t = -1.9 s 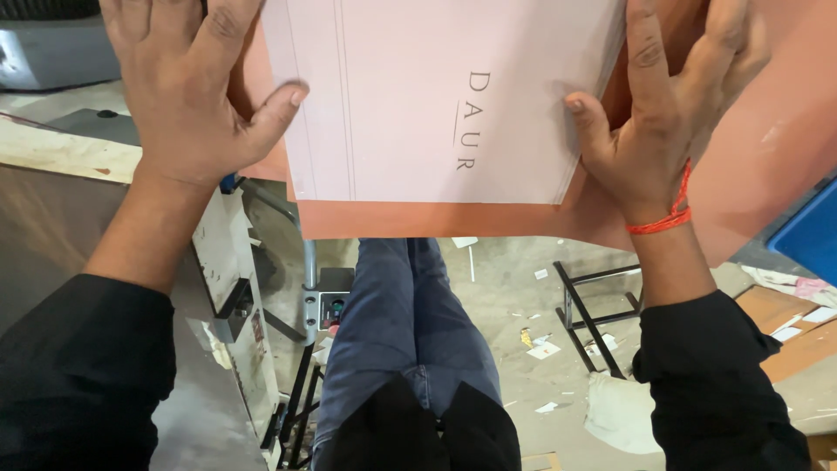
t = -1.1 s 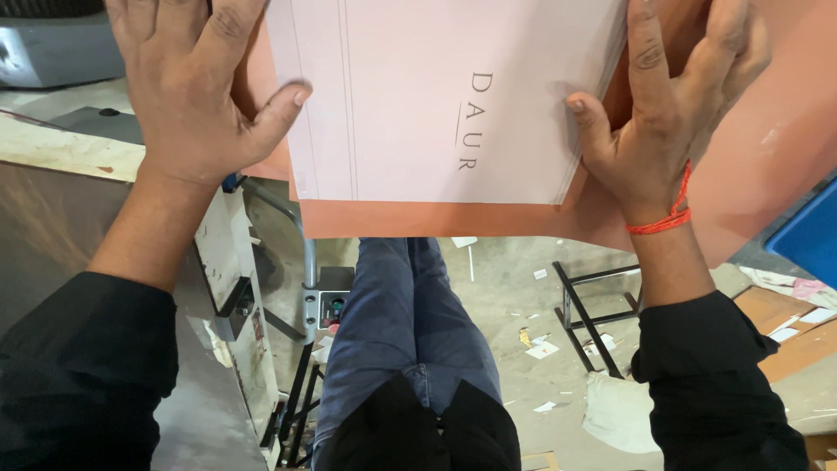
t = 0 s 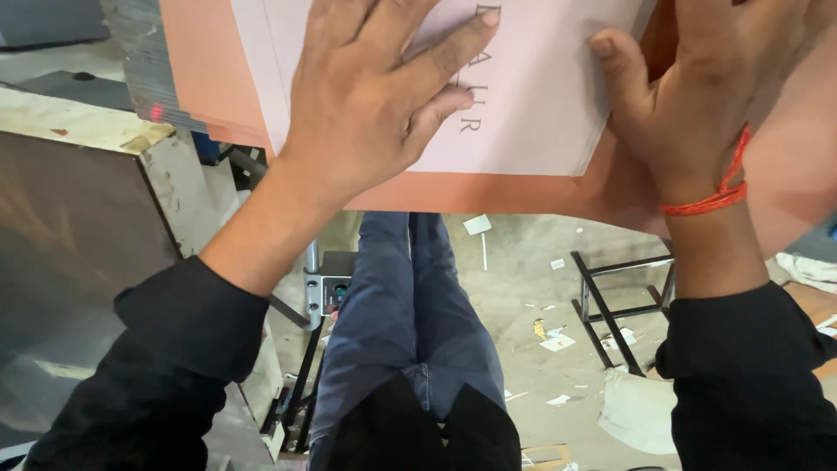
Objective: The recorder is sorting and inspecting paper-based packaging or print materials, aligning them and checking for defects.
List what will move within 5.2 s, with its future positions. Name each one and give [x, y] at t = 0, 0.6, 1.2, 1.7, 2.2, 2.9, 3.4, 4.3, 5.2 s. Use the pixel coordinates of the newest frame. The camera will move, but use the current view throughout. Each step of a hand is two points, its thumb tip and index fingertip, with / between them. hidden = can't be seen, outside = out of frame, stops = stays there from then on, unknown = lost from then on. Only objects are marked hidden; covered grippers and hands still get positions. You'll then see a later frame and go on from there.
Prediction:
translucent sheet printed DAUR: [442, 65] [430, 73] [434, 75] [441, 77] [441, 85] stops
left hand: [452, 100]/[473, 34] [456, 97]/[487, 12] [459, 113]/[485, 1] [457, 112]/[472, 21] unknown
right hand: [615, 73]/outside [533, 139]/[600, 45] [562, 158]/[626, 119] [577, 149]/[603, 151] [583, 140]/[591, 160] [576, 139]/[586, 161] [576, 137]/[587, 160] [576, 141]/[585, 162] [576, 142]/[587, 155]

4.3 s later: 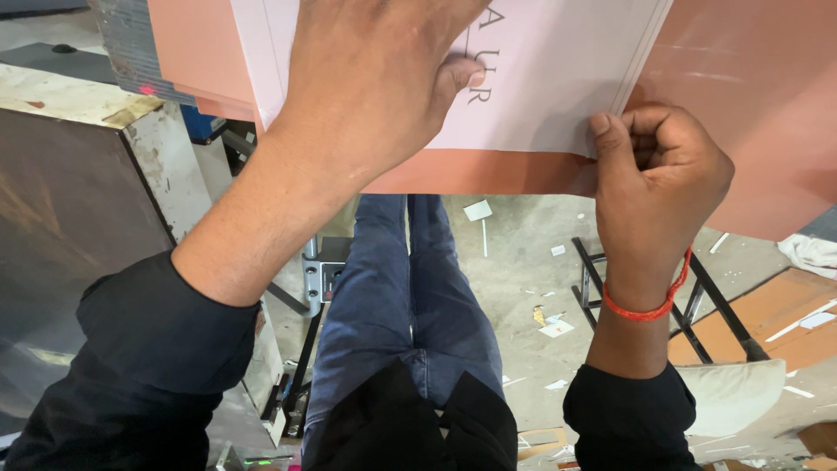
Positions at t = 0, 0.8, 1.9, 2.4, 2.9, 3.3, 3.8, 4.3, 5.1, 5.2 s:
translucent sheet printed DAUR: [450, 52] [450, 47] [453, 38] [457, 28] [459, 1] outside outside outside outside outside
right hand: [601, 116]/[608, 140] [602, 117]/[612, 133] [601, 109]/[613, 132] [606, 107]/[618, 126] [618, 102]/[654, 85] [560, 34]/outside [566, 21]/outside [559, 24]/outside [494, 72]/outside [493, 73]/outside

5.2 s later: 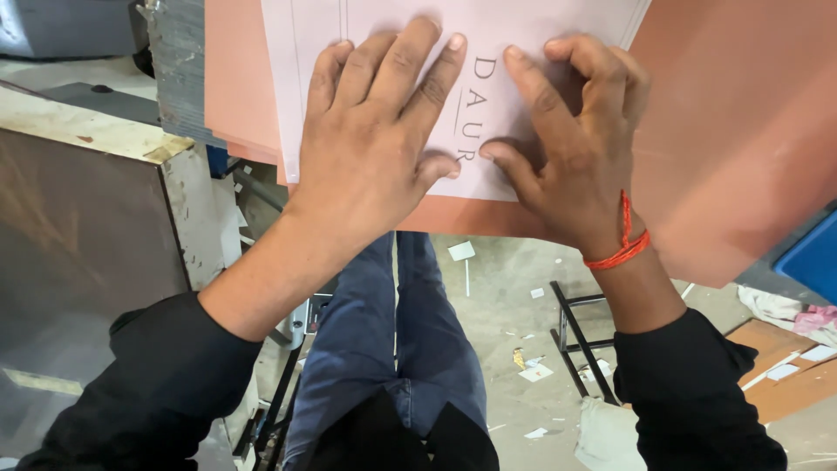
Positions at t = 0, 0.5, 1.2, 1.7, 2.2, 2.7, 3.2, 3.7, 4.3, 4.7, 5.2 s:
left hand: [450, 171]/[460, 45] [444, 174]/[466, 67] [443, 170]/[466, 60] [458, 168]/[468, 53] [446, 146]/[459, 54] [456, 152]/[461, 50] [456, 144]/[481, 20] [442, 161]/outside [468, 183]/outside [467, 176]/outside [466, 169]/outside
right hand: [476, 145]/[506, 65] [477, 147]/[504, 76] [488, 166]/[496, 85] [469, 148]/[495, 86] [482, 158]/[494, 94] [486, 169]/[497, 89] [485, 165]/[491, 78] [481, 195]/[495, 124] outside outside outside

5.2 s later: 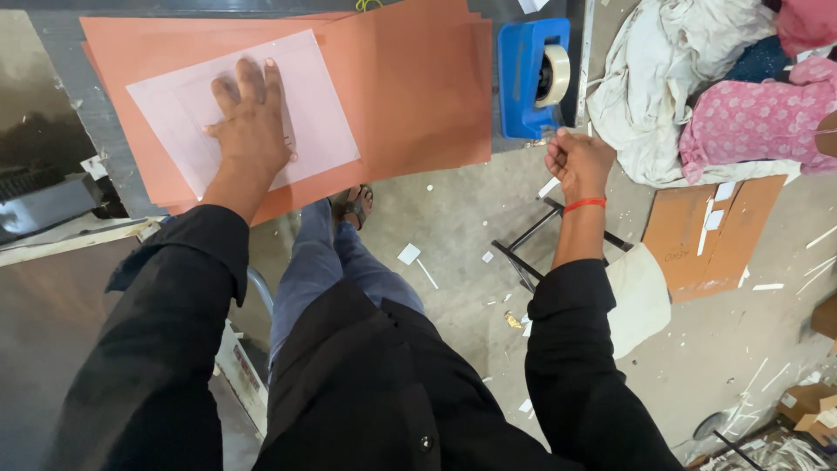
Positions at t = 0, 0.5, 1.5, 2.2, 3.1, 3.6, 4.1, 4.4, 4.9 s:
piece of clear tape: [553, 133] [543, 138] [330, 44] [331, 40] hidden hidden hidden hidden hidden
piece of clear tape: hidden hidden hidden hidden hidden hidden [555, 129] [551, 144] [374, 161]
left hand: [294, 160]/[269, 62] [297, 160]/[268, 63] [278, 130]/[272, 64] [279, 123]/[273, 66] [292, 155]/[270, 57] [288, 161]/[261, 59] stops
right hand: [562, 129]/[566, 135] [552, 142]/[550, 140] [328, 39]/[351, 17] [328, 33]/[378, 32] [474, 150]/[477, 154] [574, 101]/[556, 109] [562, 125]/[565, 133] [545, 146]/[558, 143] [376, 158]/[383, 158]

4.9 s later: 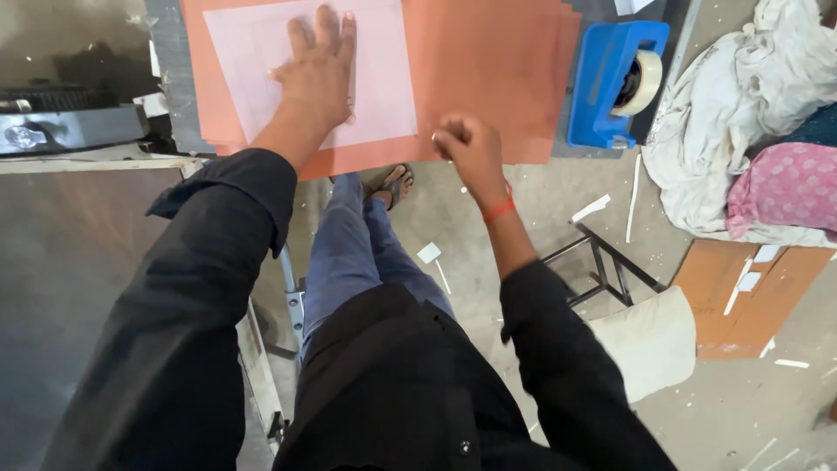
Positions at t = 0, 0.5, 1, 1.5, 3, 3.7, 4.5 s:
piece of clear tape: [435, 136] [408, 110] [411, 127] [416, 131] hidden hidden hidden
left hand: [349, 122]/[347, 15] [343, 121]/[345, 16] [341, 118]/[343, 14] [344, 118]/[346, 11] [347, 111]/[342, 39] [275, 119]/[272, 42] [269, 106]/[274, 31]
right hand: [438, 134]/[446, 136] [404, 104]/[430, 100] [408, 122]/[435, 116] [414, 131]/[448, 120] [367, 103]/[345, 73] [362, 100]/[346, 80] [506, 174]/[503, 172]

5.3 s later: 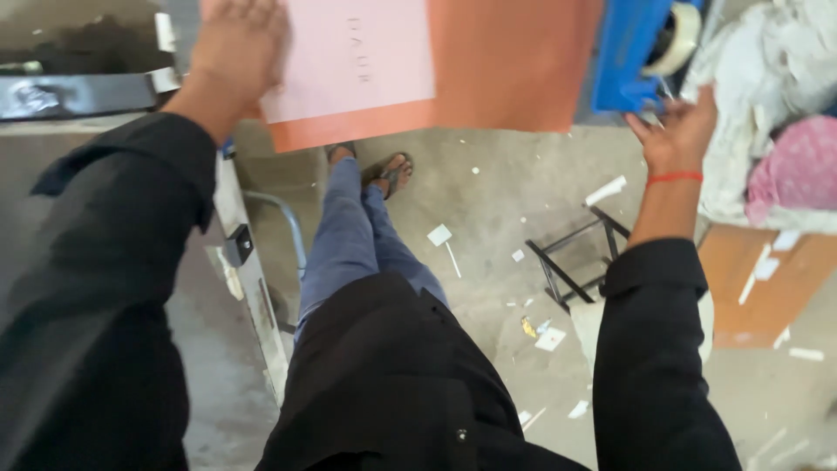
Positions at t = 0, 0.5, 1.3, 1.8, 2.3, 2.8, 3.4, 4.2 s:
piece of clear tape: [654, 107] [639, 121] [307, 161] [286, 141] [289, 135] [283, 132] hidden hidden
left hand: [275, 78]/[278, 3] [281, 77]/[285, 3] [284, 87]/[292, 18] [297, 60]/[300, 20] stops
right hand: [707, 82]/[672, 98] [650, 123]/[652, 124] [309, 158]/[317, 147] [292, 134]/[312, 128] [285, 130]/[311, 122] [282, 129]/[316, 121] [283, 125]/[318, 53] [286, 130]/[337, 52]

